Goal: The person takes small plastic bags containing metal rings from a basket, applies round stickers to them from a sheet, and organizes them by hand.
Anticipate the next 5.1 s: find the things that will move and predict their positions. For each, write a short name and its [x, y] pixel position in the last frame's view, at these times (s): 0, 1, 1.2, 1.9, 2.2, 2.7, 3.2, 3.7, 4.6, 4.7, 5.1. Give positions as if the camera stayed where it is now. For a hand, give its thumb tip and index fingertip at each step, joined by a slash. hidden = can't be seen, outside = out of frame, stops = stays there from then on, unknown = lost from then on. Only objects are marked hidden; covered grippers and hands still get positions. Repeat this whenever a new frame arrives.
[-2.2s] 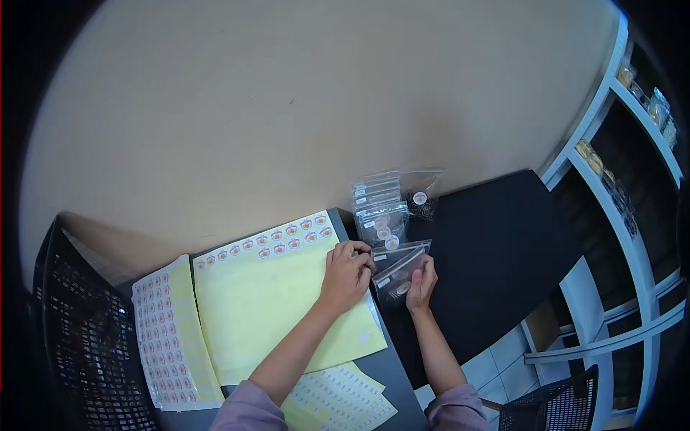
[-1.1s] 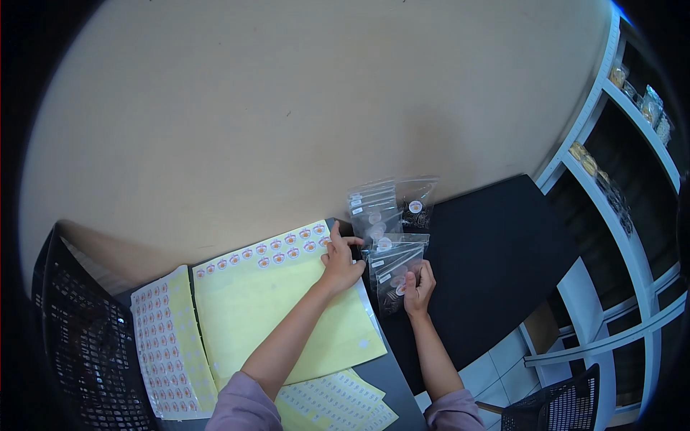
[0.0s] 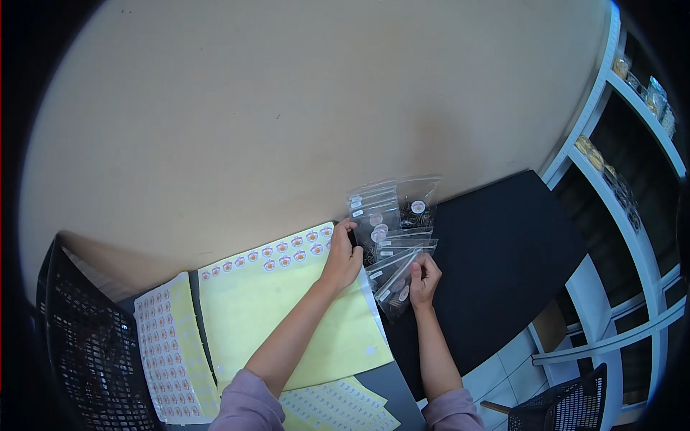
stack of labelled plastic bags: [390, 259] [392, 256] [392, 258] [392, 253] [385, 236] [385, 240] [392, 238] [378, 243] stops
labelled plastic bag of dark rings: [418, 205] [418, 205] [418, 205] [418, 205] [418, 205] [420, 206] [427, 275] [398, 273] stops
left hand: [355, 248]/[352, 225] [363, 250]/[370, 229] [368, 253]/[371, 229] [368, 249]/[362, 240] [354, 223]/[339, 210] [387, 278]/[358, 237] [388, 269]/[365, 224] [282, 347]/[222, 306] unknown
right hand: [412, 261]/[415, 269] [409, 261]/[416, 267] [409, 261]/[415, 267] [409, 258]/[415, 265] [402, 235]/[409, 243] [427, 215]/[444, 208] [429, 283]/[431, 266] [428, 295]/[444, 276] unknown

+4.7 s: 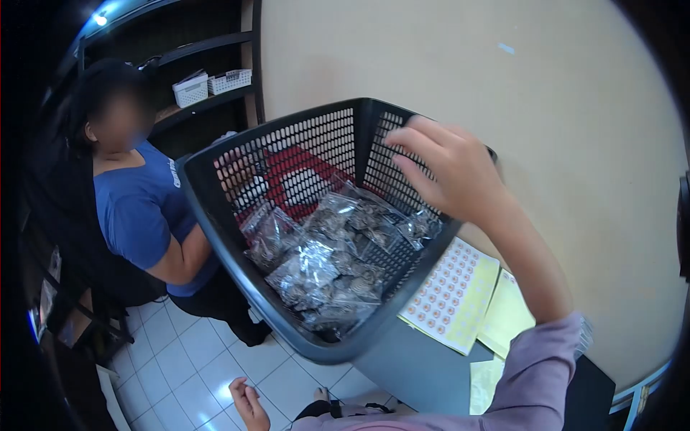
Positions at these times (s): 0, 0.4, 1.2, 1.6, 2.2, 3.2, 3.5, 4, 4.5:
clear zip bag of spiral rings: hidden hidden [352, 295] [352, 295] [354, 285] [490, 334] [497, 324] [514, 345] [535, 345]
left hand: [252, 389]/[245, 378] [210, 380]/[192, 371] [249, 366]/[226, 354] [247, 373]/[220, 357] [251, 373]/[239, 358] [497, 360]/[487, 324] [495, 338]/[494, 312] [508, 356]/[513, 333] [540, 338]/[545, 311]
right hand: [410, 156]/[405, 140] [387, 189]/[381, 181] [374, 278]/[390, 261] [336, 292]/[369, 281] [353, 269]/[352, 269] [496, 354]/[507, 336] [498, 352]/[503, 343] [530, 331]/[530, 327] [543, 338]/[547, 335]

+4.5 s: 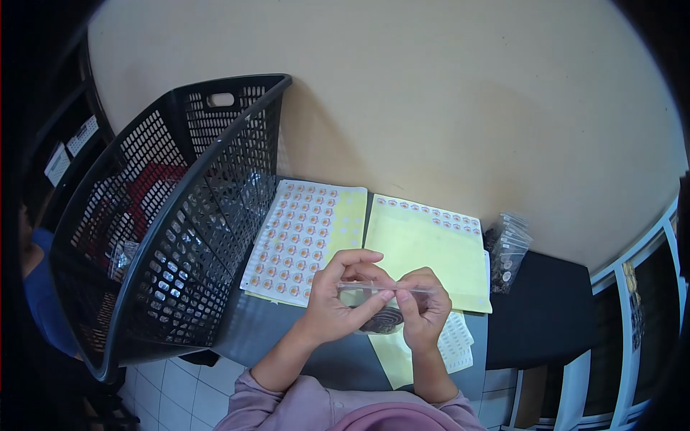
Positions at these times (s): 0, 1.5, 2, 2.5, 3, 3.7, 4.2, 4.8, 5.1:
clear zip bag of spiral rings: [379, 308] [394, 291] [393, 287] [391, 282] [387, 277] [395, 275] [404, 277] [367, 293] [370, 295]
left hand: [387, 295]/[375, 256] [399, 282]/[382, 228] [400, 279]/[383, 233] [398, 273]/[377, 235] [390, 265]/[367, 231] [379, 261]/[363, 216] [370, 273]/[372, 221] [361, 240]/[365, 212] [355, 238]/[364, 212]
right hand: [395, 292]/[401, 286] [404, 282]/[411, 277] [403, 280]/[411, 277] [403, 276]/[411, 273] [413, 268]/[407, 265] [424, 264]/[415, 262] [434, 268]/[424, 263] [455, 354]/[465, 344] [415, 360]/[436, 346]

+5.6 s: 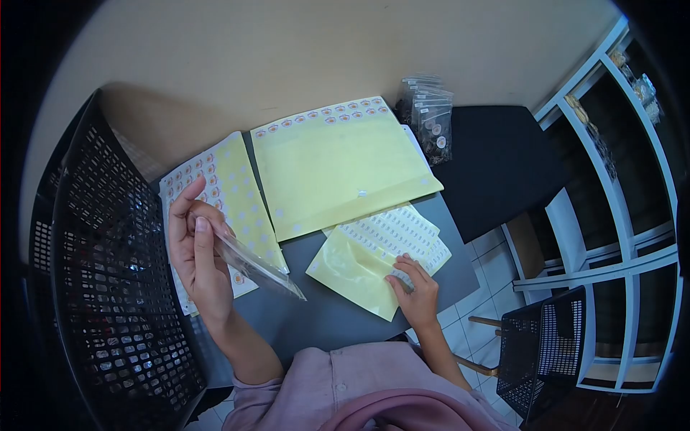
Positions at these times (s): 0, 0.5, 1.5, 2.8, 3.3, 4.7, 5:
clear zip bag of spiral rings: [262, 267] [316, 255] [336, 212] [309, 206] [178, 303] [294, 216] [292, 216]
small white price label: [397, 274] [398, 239] [309, 212] hidden hidden hidden hidden
left hand: [199, 216]/[196, 180] [264, 210]/[253, 175] [300, 216]/[323, 177] [276, 207]/[296, 194] [148, 250]/[158, 261] [300, 180]/[303, 192] [301, 183]/[301, 193]
right hand: [391, 279]/[397, 268] [391, 271]/[425, 221] [319, 218]/[325, 207] [312, 237]/[337, 202] [345, 155]/[347, 140] [330, 125]/[335, 114] [330, 122]/[335, 114]

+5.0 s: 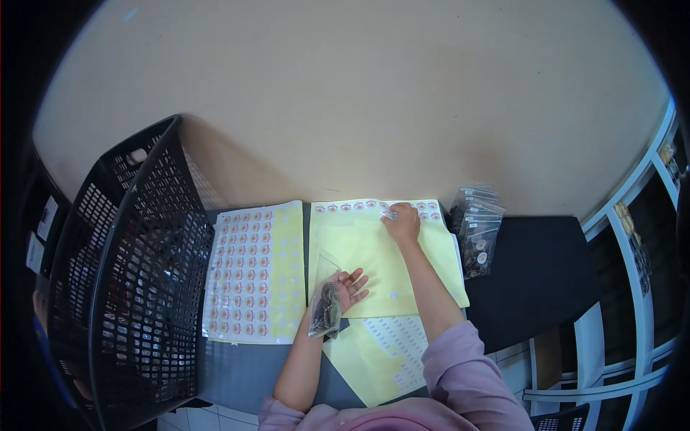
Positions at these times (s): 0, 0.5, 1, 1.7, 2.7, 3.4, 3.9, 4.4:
clear zip bag of spiral rings: [326, 298] [328, 299] [327, 299] [327, 302] [325, 304] [325, 304] [326, 303] [367, 298]
round logo sticker: [384, 205] [384, 205] [384, 205] [390, 208] [397, 199] [402, 188] [502, 180] [372, 312]
left hand: [342, 272]/[339, 282] [341, 270]/[342, 282] [341, 271]/[341, 282] [343, 274]/[343, 286] [344, 275]/[343, 287] [344, 275]/[346, 286] [344, 276]/[346, 283] [351, 273]/[365, 267]
right hand: [384, 218]/[391, 211] [387, 218]/[389, 213] [386, 219]/[387, 209] [387, 210]/[388, 208] [400, 190]/[399, 193] [408, 177]/[408, 180] [505, 177]/[501, 171] [377, 306]/[373, 287]

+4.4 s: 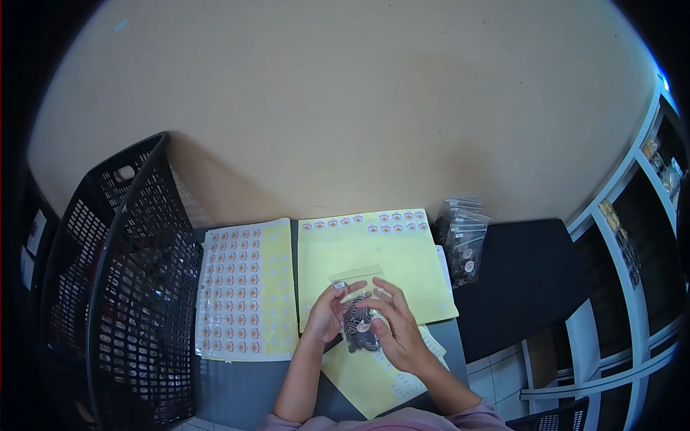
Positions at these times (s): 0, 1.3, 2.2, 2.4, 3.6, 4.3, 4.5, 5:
clear zip bag of spiral rings: [360, 312] [396, 338] [399, 345] [400, 347] [486, 343] [475, 271] [477, 270] [470, 272]
round logo sticker: [364, 325] [411, 337] [410, 339] [410, 343] [489, 340] [478, 270] [480, 270] [472, 273]
small white price label: [340, 286] [379, 272] [374, 274] [375, 276] [445, 297] [457, 250] [459, 250] hidden
left hand: [342, 289]/[356, 282] [381, 338]/[392, 302] [378, 337]/[392, 302] [378, 338]/[391, 303] [452, 349]/[454, 318] [314, 400]/[306, 392] [315, 396]/[315, 396] [317, 397]/[319, 398]
right hand: [371, 321]/[366, 302] [419, 330]/[426, 329] [394, 360]/[407, 341] [393, 362]/[409, 333] [476, 361]/[494, 316] [471, 291]/[478, 277] [472, 289]/[486, 272] [511, 268]/[516, 261]

